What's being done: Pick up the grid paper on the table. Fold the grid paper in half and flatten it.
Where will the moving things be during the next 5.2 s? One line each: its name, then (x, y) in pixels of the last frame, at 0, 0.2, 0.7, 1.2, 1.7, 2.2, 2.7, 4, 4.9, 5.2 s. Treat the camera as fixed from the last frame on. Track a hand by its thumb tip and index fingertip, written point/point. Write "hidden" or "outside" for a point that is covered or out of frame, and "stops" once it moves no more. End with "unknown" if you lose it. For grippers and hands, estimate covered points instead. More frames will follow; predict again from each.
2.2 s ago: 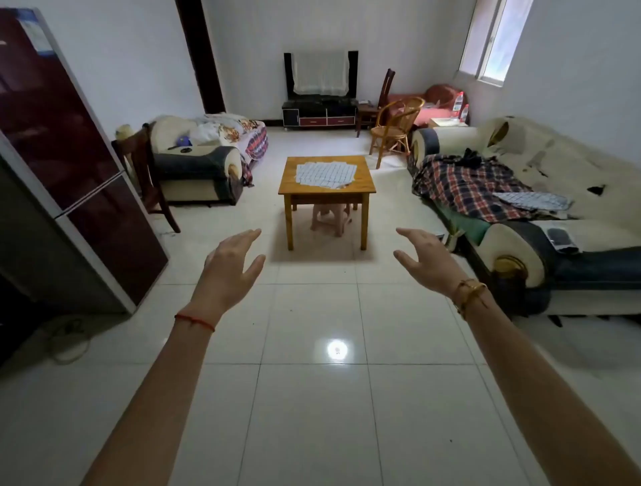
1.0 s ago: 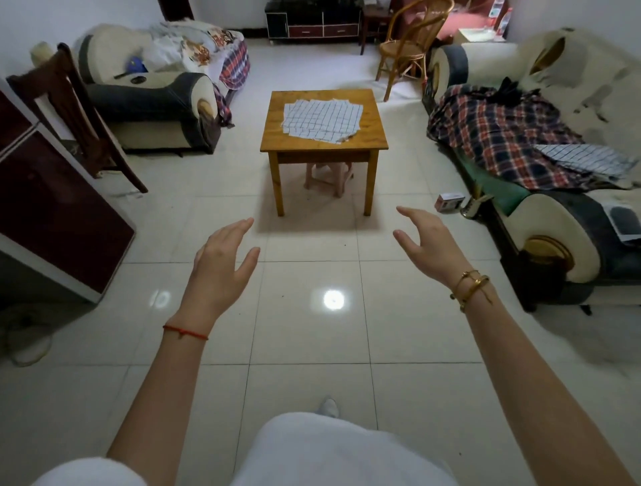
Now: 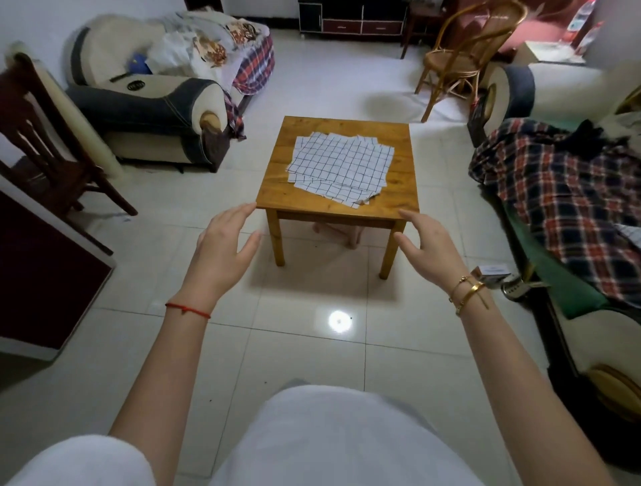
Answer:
white grid paper sheet: (342, 163) (342, 163) (342, 163) (342, 163) (342, 163) (343, 163) (324, 149) (330, 111) (360, 87) (360, 80)
left hand: (258, 231)/(253, 202) (270, 196)/(264, 173) (284, 122)/(282, 108) (288, 112)/(290, 102) (290, 156)/(294, 150) (293, 171)/(296, 164) (310, 147)/(310, 141) (345, 60)/(343, 64) (329, 38)/(324, 43) (320, 30)/(315, 34)
right hand: (395, 233)/(400, 209) (388, 200)/(392, 182) (362, 136)/(367, 128) (336, 120)/(340, 117) (317, 165)/(318, 163) (319, 171)/(318, 172) (331, 142)/(330, 141) (349, 68)/(350, 66) (385, 5)/(381, 5) (404, 2)/(402, 5)

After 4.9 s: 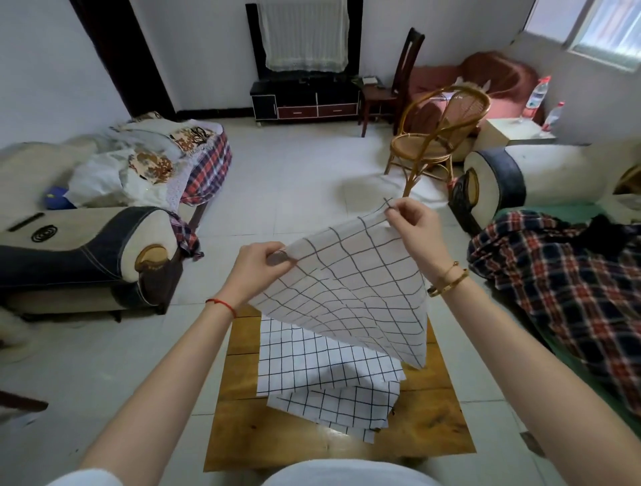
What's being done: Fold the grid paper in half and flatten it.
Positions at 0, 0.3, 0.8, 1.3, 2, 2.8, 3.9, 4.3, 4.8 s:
white grid paper sheet: (353, 291) (353, 284) (335, 289) (327, 298) (320, 325) (323, 342) (321, 362) (319, 363) (316, 359)
left hand: (296, 259)/(289, 265) (278, 259)/(270, 263) (250, 267)/(253, 263) (254, 246)/(255, 242) (269, 254)/(268, 252) (260, 350)/(266, 342) (277, 329)/(271, 331) stops
right hand: (388, 212)/(383, 213) (424, 210)/(418, 210) (446, 242)/(443, 239) (413, 241)/(416, 241) (378, 258)/(382, 259) (386, 335)/(378, 340) (356, 326)/(363, 333) (366, 328)/(365, 330) (350, 322)/(357, 326)

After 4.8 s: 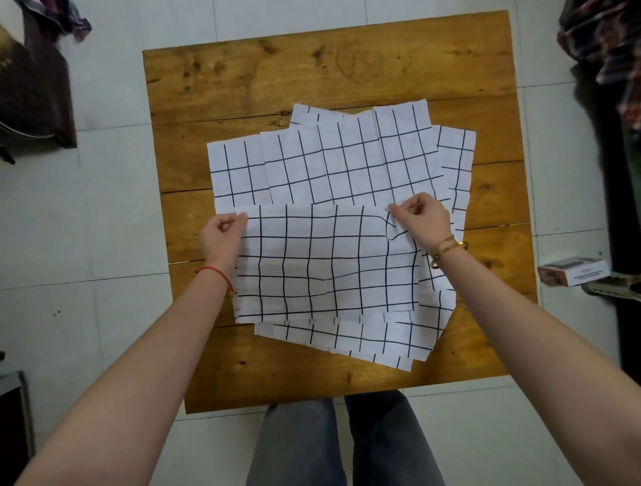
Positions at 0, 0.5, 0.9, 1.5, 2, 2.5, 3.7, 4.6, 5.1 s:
white grid paper sheet: (327, 263) (324, 267) (335, 254) (329, 252) (331, 252) (334, 252) (322, 257) (358, 248) (362, 258)
left hand: (243, 214)/(239, 217) (238, 216)/(234, 218) (244, 213)/(237, 214) (258, 228)/(248, 197) (264, 233)/(252, 200) (261, 234)/(247, 204) (272, 260)/(264, 243) (390, 263)/(364, 218) (322, 258)/(313, 215)
right hand: (392, 203)/(404, 209) (388, 211)/(400, 221) (434, 184)/(436, 203) (290, 227)/(287, 198) (334, 226)/(337, 195) (406, 219)/(427, 186) (322, 270)/(327, 214) (410, 218)/(400, 236) (394, 239)/(405, 246)

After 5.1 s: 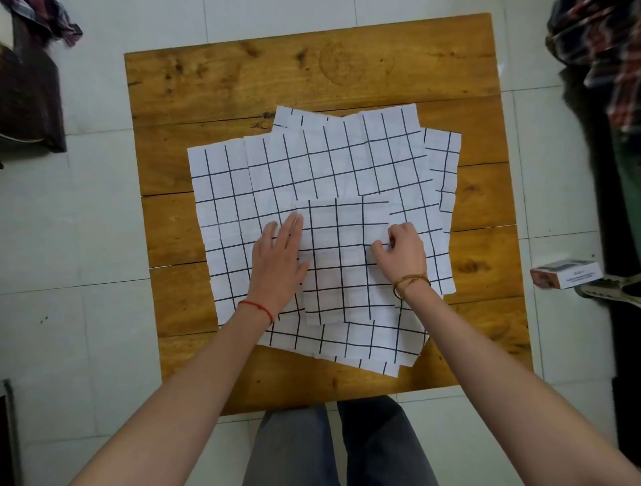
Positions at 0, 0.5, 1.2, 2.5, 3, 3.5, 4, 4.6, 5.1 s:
white grid paper sheet: (346, 261) (345, 259) (345, 258) (345, 263) (347, 263) (349, 260) (353, 286) (351, 285) (351, 290)
left hand: (305, 261)/(296, 218) (308, 260)/(304, 205) (305, 265)/(309, 206) (301, 305)/(300, 282) (307, 264)/(299, 258) (297, 259)/(294, 251) (304, 269)/(309, 261) (317, 306)/(308, 266) (314, 329)/(314, 304)
right hand: (379, 241)/(389, 248) (352, 236)/(345, 200) (377, 230)/(387, 200) (401, 227)/(402, 220) (375, 248)/(396, 255) (390, 247)/(388, 246) (405, 251)/(382, 254) (344, 294)/(341, 262) (373, 305)/(366, 278)

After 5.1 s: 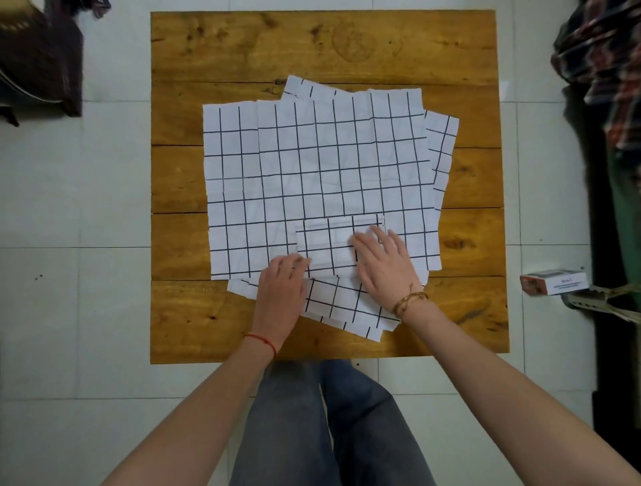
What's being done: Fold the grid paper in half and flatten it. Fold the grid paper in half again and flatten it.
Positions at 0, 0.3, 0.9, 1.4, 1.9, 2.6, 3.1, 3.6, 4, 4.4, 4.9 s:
white grid paper sheet: (340, 246) (341, 242) (340, 246) (337, 250) (266, 258) (193, 310) (187, 311) stops
white grid paper sheet: (319, 183) (319, 183) (319, 183) (319, 183) (319, 183) (319, 183) (319, 183) (329, 182) (347, 182) (337, 188) (408, 168)
left hand: (302, 284)/(305, 260) (306, 308)/(306, 277) (302, 294)/(303, 270) (300, 281)/(295, 263) (231, 273)/(231, 264) (149, 309)/(149, 299) (168, 295)/(173, 278) (193, 263)/(208, 211) (280, 227)/(285, 216) (342, 188)/(322, 186) unknown
right hand: (361, 263)/(357, 240) (346, 296)/(340, 274) (367, 233)/(364, 226) (342, 226)/(343, 227) (279, 252)/(281, 250) (205, 302)/(219, 305) (238, 264)/(249, 253) (265, 259)/(262, 258) (282, 281)/(310, 219) (388, 193)/(395, 201) unknown

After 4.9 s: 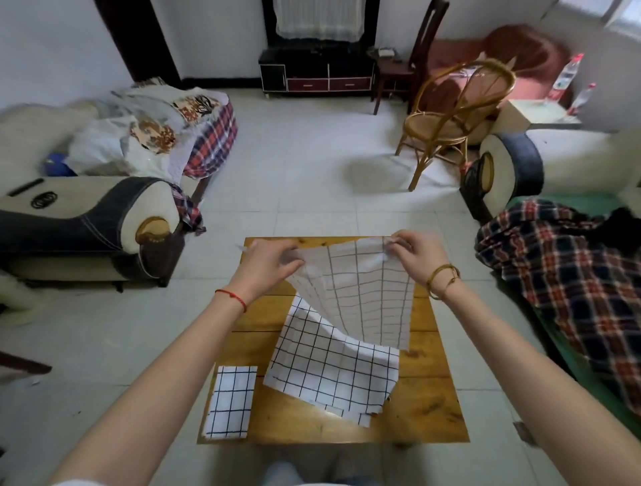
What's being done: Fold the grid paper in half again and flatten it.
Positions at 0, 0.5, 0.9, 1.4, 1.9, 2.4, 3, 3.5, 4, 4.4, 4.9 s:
white grid paper sheet: (353, 289) (338, 283) (335, 295) (326, 328) (321, 322) (321, 330) (320, 343) (321, 353) (328, 342) stops
left hand: (304, 259)/(299, 254) (289, 254)/(285, 252) (286, 234)/(285, 230) (280, 249)/(286, 248) (273, 267)/(277, 265) (265, 317)/(270, 317) (266, 335)/(275, 338) (277, 306)/(273, 310) (274, 299)/(272, 301) (288, 314)/(285, 295) (289, 315)/(283, 297)
right hand: (388, 244)/(388, 254) (412, 240)/(409, 242) (397, 225)/(398, 225) (375, 248)/(375, 252) (376, 266)/(371, 264) (367, 317)/(362, 319) (354, 337)/(361, 342) (365, 300)/(369, 308) (370, 289)/(373, 293) (304, 307)/(304, 294) (348, 308)/(352, 295)

